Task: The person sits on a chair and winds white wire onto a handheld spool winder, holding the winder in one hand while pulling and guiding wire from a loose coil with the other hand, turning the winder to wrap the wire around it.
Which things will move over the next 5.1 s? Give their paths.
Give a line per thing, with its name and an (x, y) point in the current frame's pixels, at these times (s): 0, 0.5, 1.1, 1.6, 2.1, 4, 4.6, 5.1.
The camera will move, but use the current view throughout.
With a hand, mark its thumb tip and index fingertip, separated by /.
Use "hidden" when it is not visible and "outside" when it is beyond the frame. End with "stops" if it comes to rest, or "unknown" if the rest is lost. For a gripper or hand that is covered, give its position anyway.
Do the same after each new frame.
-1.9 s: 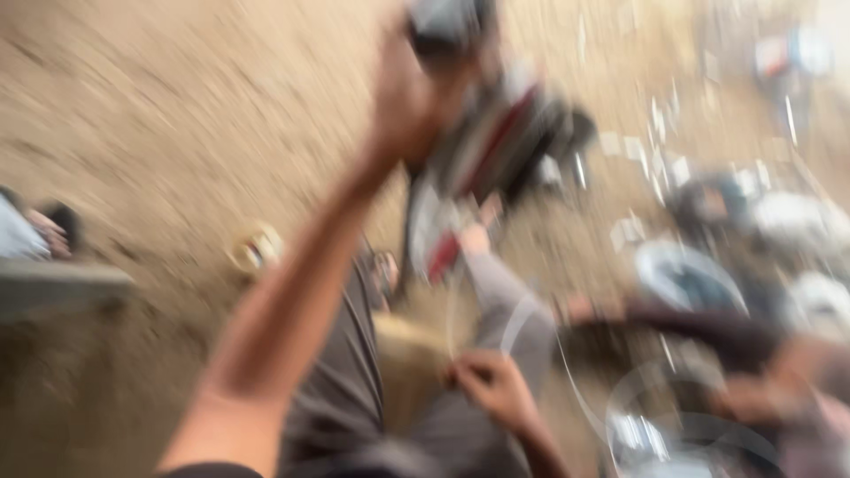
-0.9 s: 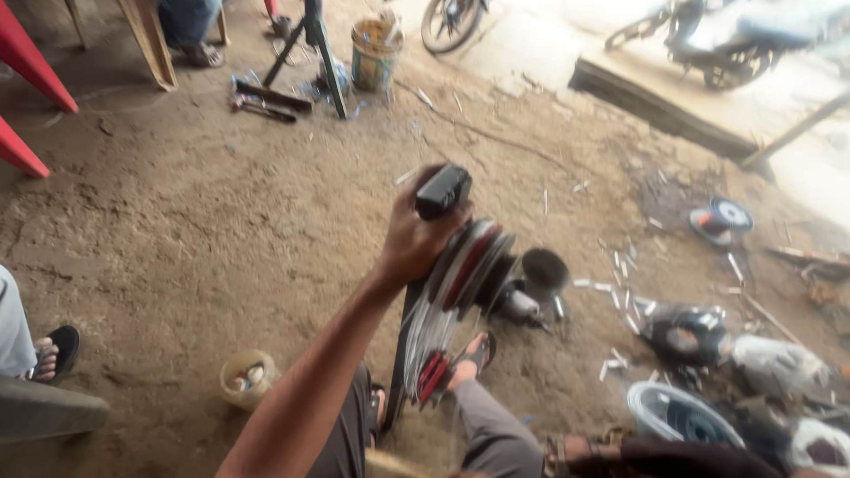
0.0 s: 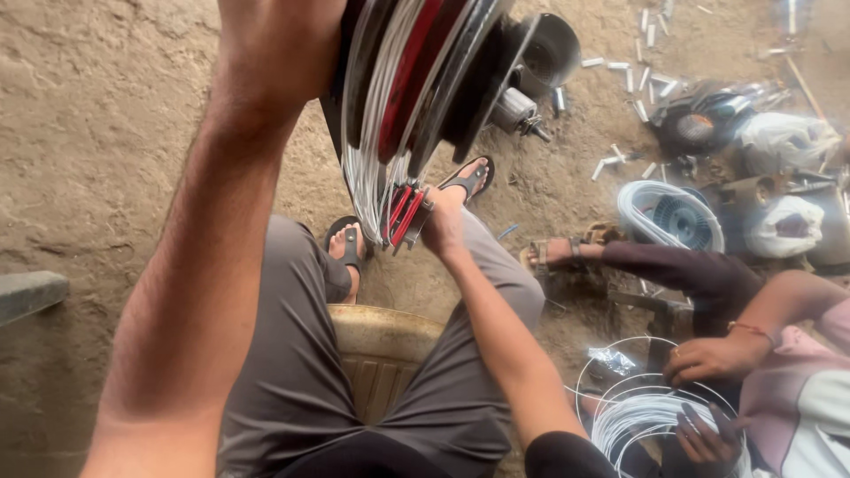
spool winder with red and black discs: (431, 101) (468, 74) (471, 192) hidden hidden (459, 137) (411, 156) (439, 130)
white wire: (511, 272) (538, 315) (566, 346) (554, 296) (543, 314) (485, 342) (671, 298) (531, 283)
right hand: (412, 200)/(406, 196) (430, 274)/(422, 269) outside/(711, 24) (442, 191)/(439, 177) (419, 269)/(419, 271) (560, 405)/(520, 342) (488, 124)/(495, 116) (415, 233)/(406, 216)

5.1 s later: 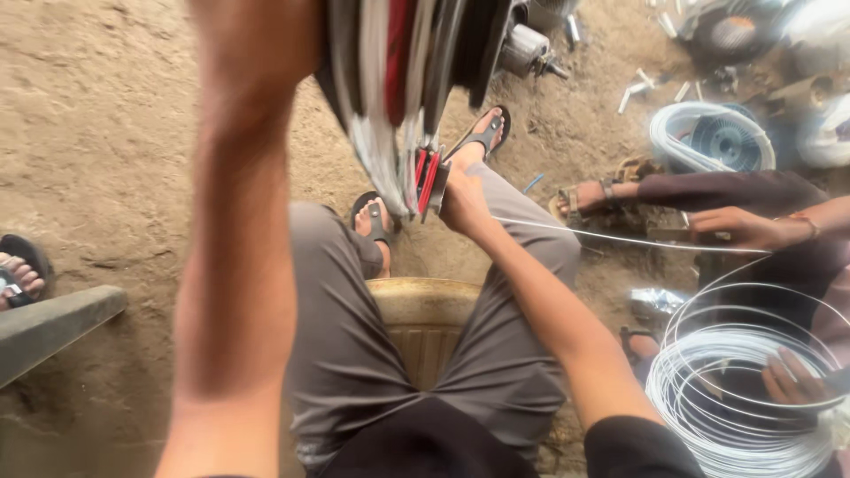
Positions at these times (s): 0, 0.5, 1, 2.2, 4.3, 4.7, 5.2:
spool winder with red and black discs: (464, 68) (482, 44) (460, 128) (463, 60) (510, 79) (489, 157) (400, 96)
white wire: (571, 231) (462, 233) outside (566, 257) (576, 306) (667, 228) (492, 259)
right hand: (441, 197)/(430, 180) (499, 258)/(497, 265) outside (453, 258)/(452, 260) (728, 346)/(669, 332) outside (440, 169)/(433, 160)

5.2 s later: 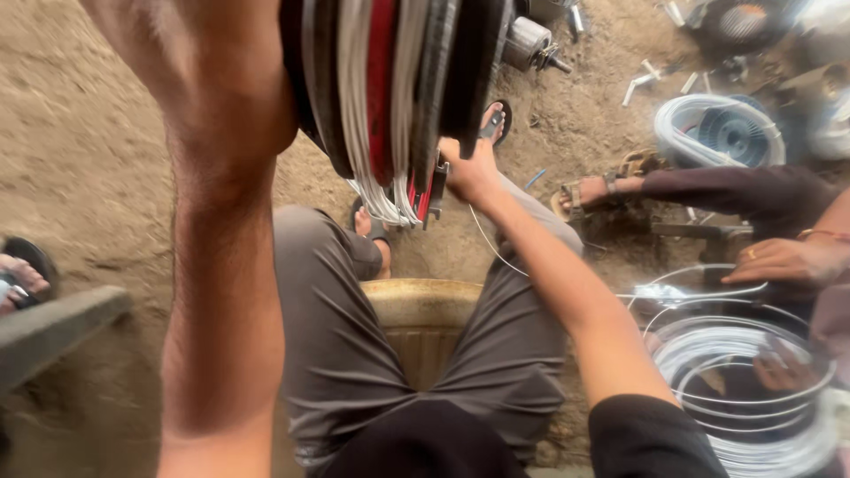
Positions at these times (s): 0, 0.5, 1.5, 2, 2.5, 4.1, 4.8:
spool winder with red and black discs: (392, 93) (449, 24) (473, 147) hidden hidden hidden hidden
white wire: (494, 252) (440, 229) (612, 235) (554, 222) (500, 302) (507, 221) (508, 218)
left hand: (241, 1)/outside outside (404, 101)/outside unknown
right hand: (440, 162)/(433, 153) (449, 247)/(453, 258) (515, 53)/(516, 49) (449, 207)/(445, 199) (566, 345)/(559, 340) (436, 206)/(423, 204) (425, 206)/(423, 221)

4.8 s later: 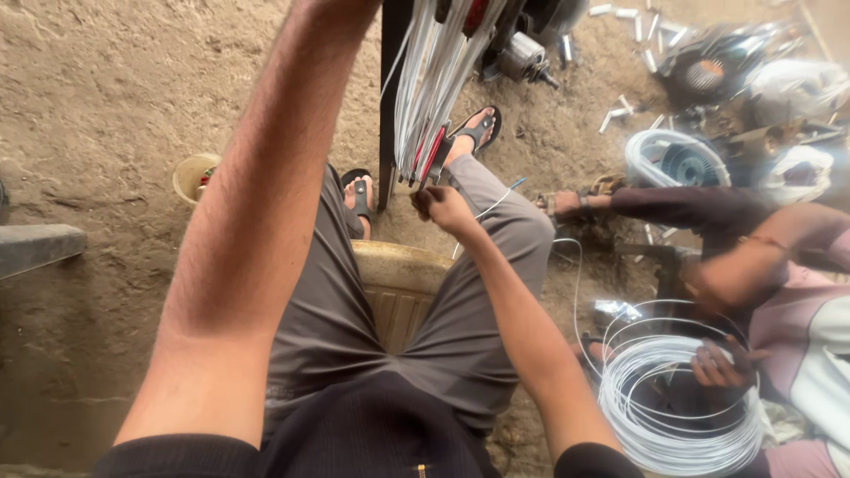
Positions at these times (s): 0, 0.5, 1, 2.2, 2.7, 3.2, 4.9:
spool winder with red and black discs: hidden hidden (526, 6) outside outside outside outside
white wire: (491, 208) (492, 207) (462, 212) (621, 205) (502, 187) (467, 173) (516, 173)
right hand: (414, 186)/(410, 201) (419, 192)/(414, 200) (491, 236)/(493, 242) (487, 58)/(492, 36) (436, 172)/(423, 161) (519, 190)/(503, 186) (589, 207)/(548, 210)

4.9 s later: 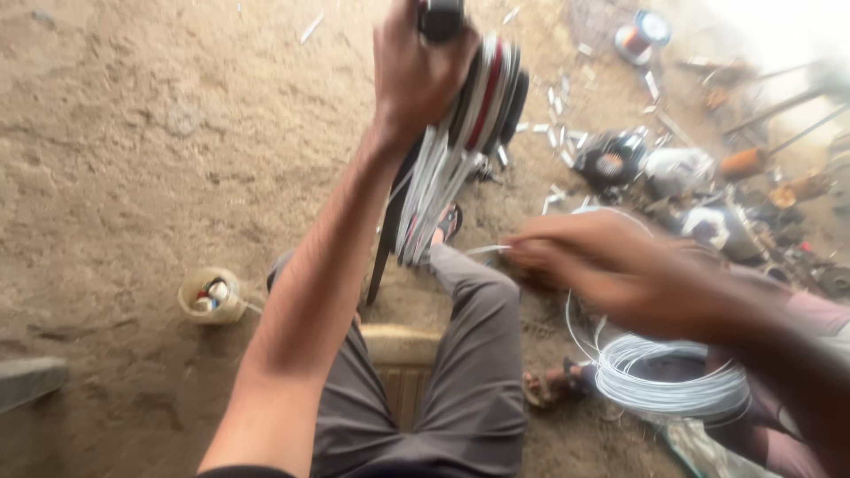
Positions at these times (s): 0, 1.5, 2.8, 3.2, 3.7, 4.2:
spool winder with red and black discs: (454, 133) (442, 128) (397, 137) (416, 134) (434, 145) (487, 162)
white wire: (489, 248) (525, 278) (491, 282) (530, 309) (504, 277) (605, 128)
left hand: (463, 17)/outside (446, 26)/(436, 1) (346, 47)/(333, 33) (408, 25)/(403, 17) (427, 42)/outside (508, 72)/(500, 13)
right hand: (539, 262)/(515, 271) (442, 280)/(449, 296) (412, 266)/(410, 267) (403, 269)/(403, 264) (417, 305)/(414, 305) (663, 163)/(644, 189)

